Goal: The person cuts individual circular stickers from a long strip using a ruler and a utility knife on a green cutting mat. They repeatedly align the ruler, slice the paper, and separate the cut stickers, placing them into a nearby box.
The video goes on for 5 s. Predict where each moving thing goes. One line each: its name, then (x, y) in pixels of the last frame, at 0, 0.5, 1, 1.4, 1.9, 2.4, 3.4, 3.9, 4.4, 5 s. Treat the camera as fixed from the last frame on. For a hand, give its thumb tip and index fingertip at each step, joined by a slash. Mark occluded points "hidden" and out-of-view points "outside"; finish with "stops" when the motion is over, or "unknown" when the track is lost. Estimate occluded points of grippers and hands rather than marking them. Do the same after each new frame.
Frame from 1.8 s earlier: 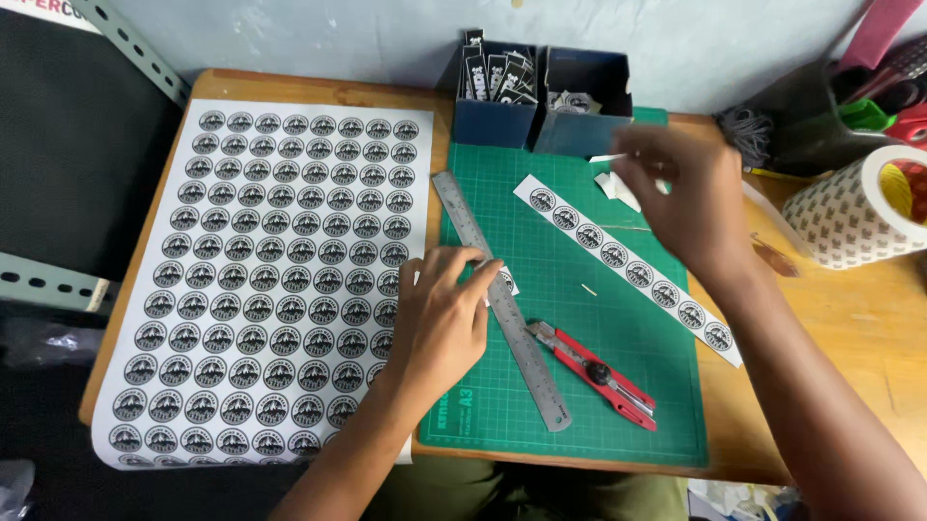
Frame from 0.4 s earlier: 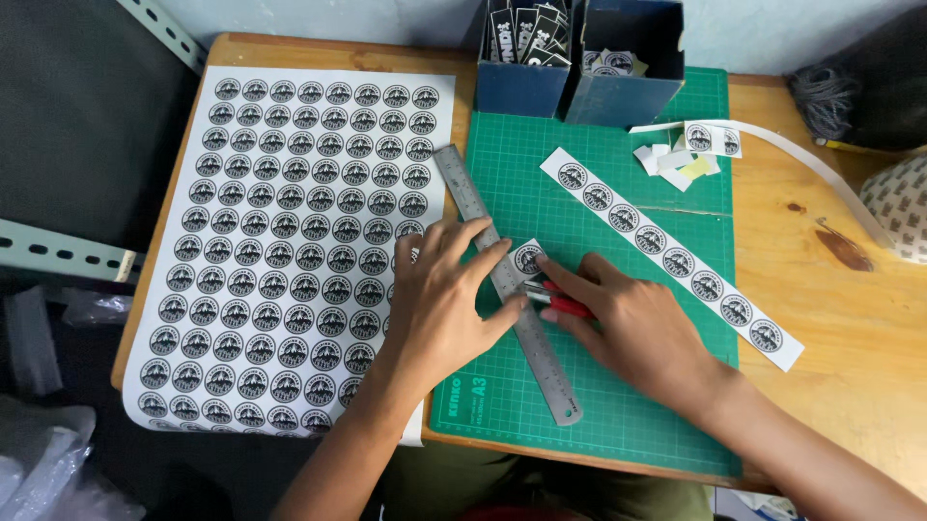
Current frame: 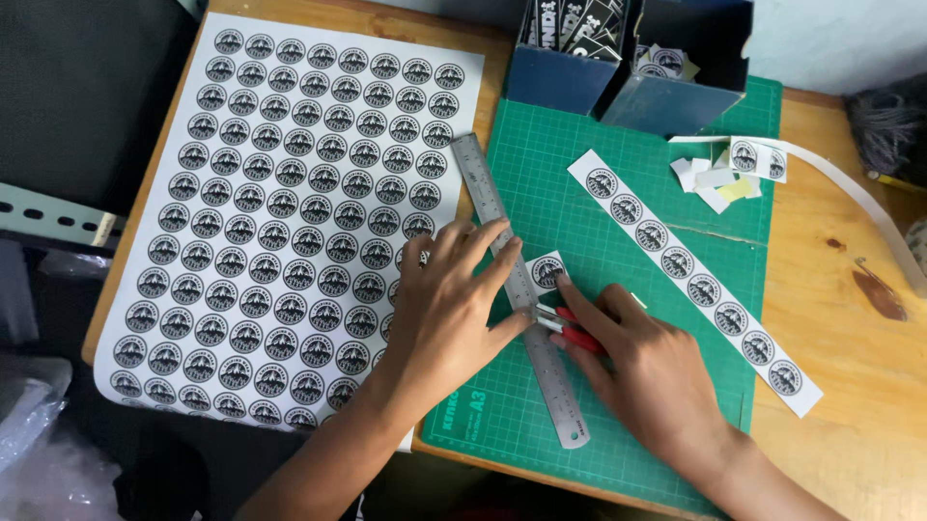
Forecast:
red utility knife: (582, 337) (583, 343) (584, 345) (586, 344) (592, 310) (571, 308) (609, 356) stops
small white paper offcut: hidden hidden hidden hidden hidden hidden (528, 283) (537, 279) (590, 272) (585, 249)
left hand: (529, 312)/(516, 245) (529, 315)/(513, 241) (531, 311)/(514, 239) (538, 329)/(516, 252) (546, 325)/(514, 257) (546, 321)/(515, 251) (514, 288)/(500, 270) (516, 276)/(528, 246) (555, 291)/(543, 278) (556, 291)/(535, 298)
right hand: (564, 343)/(559, 279) (565, 349)/(562, 285) (566, 349)/(562, 287) (571, 349)/(564, 286) (580, 332)/(576, 273) (573, 324)/(556, 270) (556, 298)/(536, 230) (555, 298)/(556, 270) (566, 303)/(560, 293) (588, 263)/(576, 257)

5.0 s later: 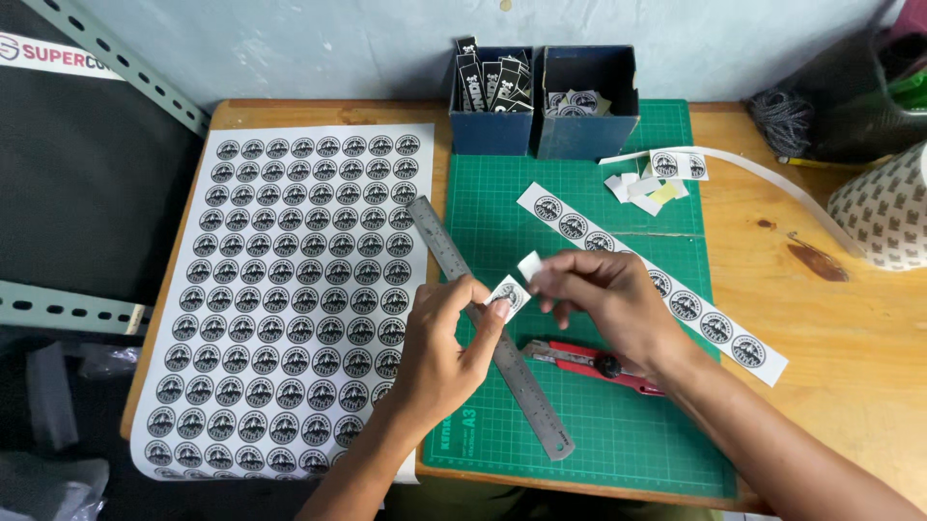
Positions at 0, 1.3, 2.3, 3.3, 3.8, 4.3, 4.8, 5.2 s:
steel ruler: (490, 329) (490, 329) (490, 329) (490, 329) (490, 329) (495, 326) (489, 327) (490, 301)
red utility knife: (597, 365) (597, 365) (597, 365) (597, 365) (597, 365) (597, 365) (567, 336) (563, 359)
long strip of round stickers: (650, 279) (650, 279) (650, 279) (650, 279) (589, 273) (534, 263) (527, 264) (518, 264)
single square-cut sticker: (505, 298) (517, 296) (608, 137) hidden hidden hidden hidden hidden
small white paper offcut: (530, 266) (598, 213) hidden hidden hidden hidden hidden hidden
left hand: (507, 304)/(494, 315) (507, 306)/(502, 316) (579, 305)/(569, 299) (575, 380)/(590, 402) (517, 305)/(517, 265) (515, 343)/(500, 286) (517, 308)/(509, 262) (493, 277)/(491, 253)
right hand: (540, 278)/(530, 275) (600, 222)/(602, 213) (628, 123)/(622, 141) (453, 315)/(429, 274) (578, 286)/(568, 259) (550, 316)/(536, 267) (545, 356)/(559, 333) (538, 377)/(545, 342)

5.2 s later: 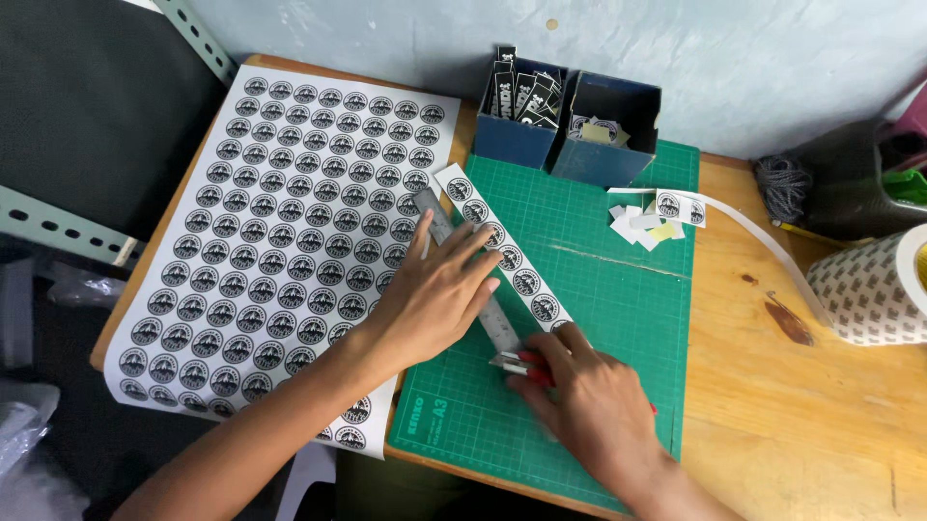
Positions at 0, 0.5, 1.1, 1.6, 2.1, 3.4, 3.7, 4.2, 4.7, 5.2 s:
steel ruler: (485, 302) (498, 302) (575, 293) (574, 295) (556, 300) (545, 314) (546, 311) (545, 307) stops
red utility knife: (542, 370) (566, 365) (666, 329) (639, 346) (599, 352) (579, 349) (577, 357) (579, 363) stops
long strip of round stickers: (520, 272) (522, 264) (525, 289) (503, 302) (452, 327) (435, 288) stops
left hand: (494, 280)/(496, 257) (501, 267)/(510, 232) (539, 368)/(528, 313) (438, 330)/(508, 312) (511, 359)/(528, 301) (544, 330)/(538, 251) (546, 326)/(539, 255) (549, 349)/(541, 253) stops
right hand: (517, 383)/(530, 352) (557, 375)/(552, 343) (628, 341)/(654, 358) (616, 351)/(586, 294) (579, 357)/(567, 289) (573, 343)/(561, 283) (569, 348)/(559, 289) stops

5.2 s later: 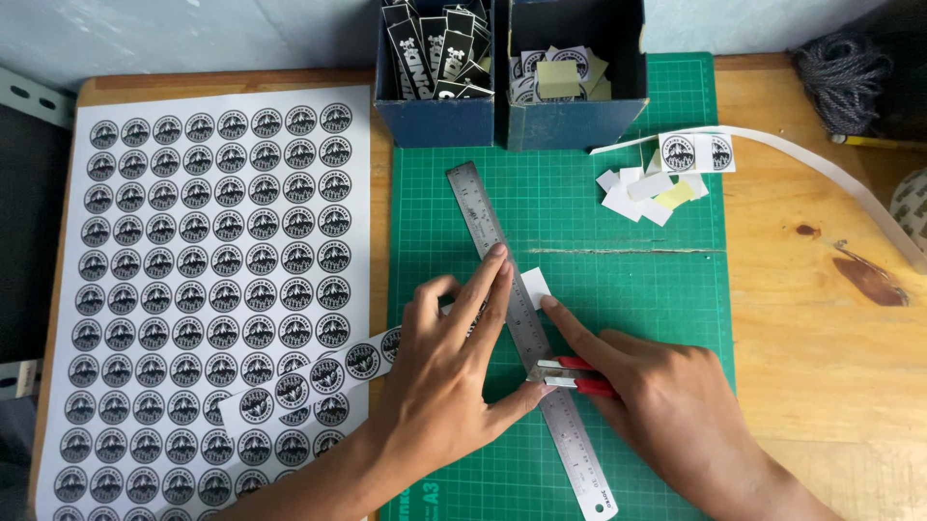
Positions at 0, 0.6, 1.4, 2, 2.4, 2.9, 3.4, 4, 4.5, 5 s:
steel ruler: (529, 340) (530, 340) (530, 341) (530, 341) (530, 340) (528, 341) (525, 342) (525, 351) (523, 362) (521, 360)
red utility knife: (594, 379) (592, 379) (589, 386) (587, 388) (574, 347) (518, 351) (519, 365) (616, 346) hidden hidden
left hand: (551, 386)/(512, 270) (556, 385)/(512, 268) (555, 384)/(511, 269) (553, 384)/(513, 271) (554, 383)/(511, 305) stops
right hand: (574, 374)/(549, 303) (575, 373)/(551, 304) (575, 374)/(550, 302) (576, 373)/(551, 302) (589, 345)/(590, 260) (576, 331)/(558, 278) (604, 386)/(564, 319) (619, 316)/(618, 262) (548, 320)/(537, 247) (552, 316)/(524, 253)

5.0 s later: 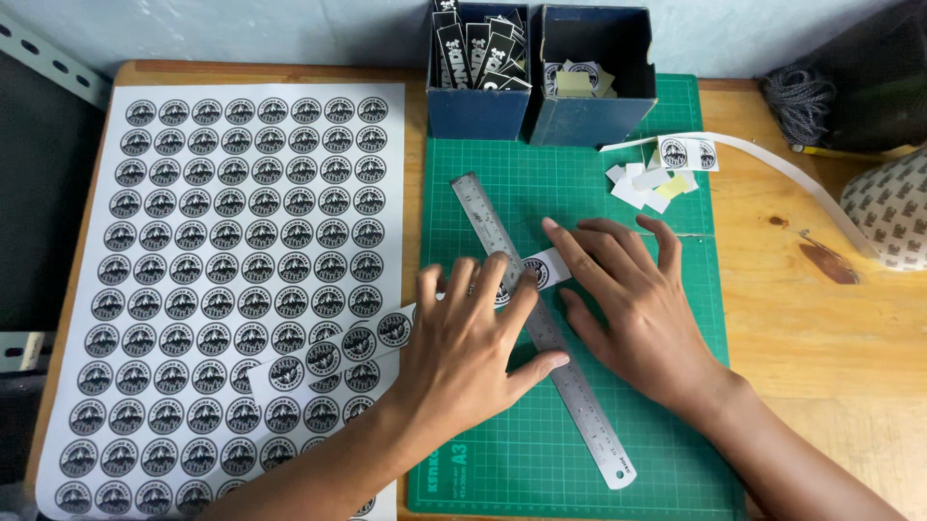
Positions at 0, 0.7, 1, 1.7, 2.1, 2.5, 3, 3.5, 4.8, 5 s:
steel ruler: (542, 327) (541, 330) (539, 326) (530, 341) stops
small white paper offcut: (558, 265) (554, 267) (554, 268) (544, 282) (530, 279) (534, 291) (552, 292) (544, 288) stops
left hand: (567, 356)/(529, 282) (566, 355)/(535, 266) (566, 353)/(534, 268) (524, 283)/(526, 269) (522, 273)/(528, 248) (528, 280)/(533, 258) (533, 289)/(531, 272) (535, 275)/(534, 285) (527, 275)/(530, 288) (525, 272)/(528, 282)
right hand: (567, 291)/(548, 228) (554, 263)/(543, 193) (552, 262)/(540, 229) (543, 271)/(536, 277) (531, 290)/(537, 281) (543, 287)/(545, 286) (558, 282)/(551, 274) (540, 271)/(535, 275) (535, 274)/(527, 275) (538, 268)/(528, 270)

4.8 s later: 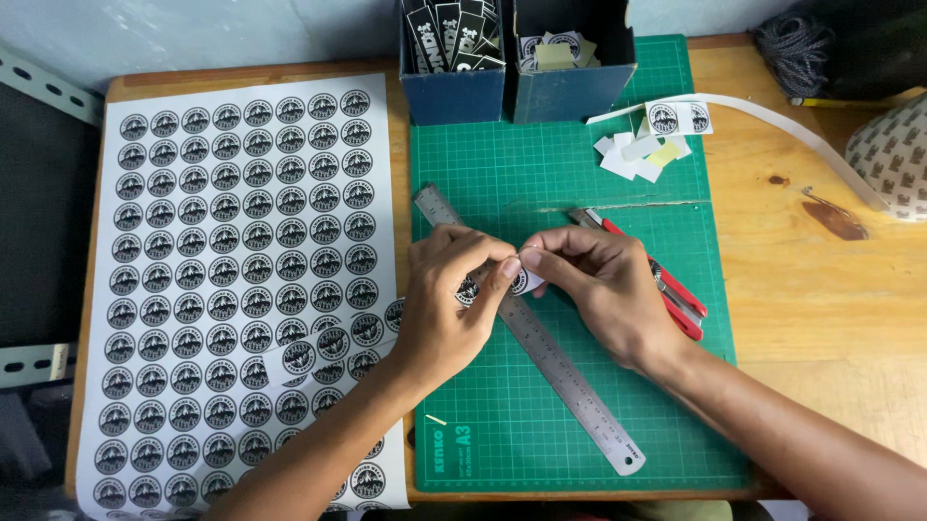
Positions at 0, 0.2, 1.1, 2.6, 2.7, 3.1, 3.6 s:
red utility knife: (645, 269) (645, 269) (645, 269) (594, 252) (577, 253) (572, 249) (569, 251)
small white paper offcut: (533, 276) (533, 274) (629, 165) hidden hidden hidden hidden
left hand: (515, 260)/(520, 272) (513, 256)/(518, 266) (516, 263)/(516, 249) (542, 336)/(510, 268) (546, 334)/(514, 266) (550, 338)/(505, 246) (552, 341)/(506, 244)
right hand: (526, 258)/(519, 259) (528, 252)/(520, 255) (618, 177)/(623, 163) (547, 270)/(574, 252) (543, 268)/(562, 245) (554, 264)/(558, 240) (538, 272)/(560, 241)

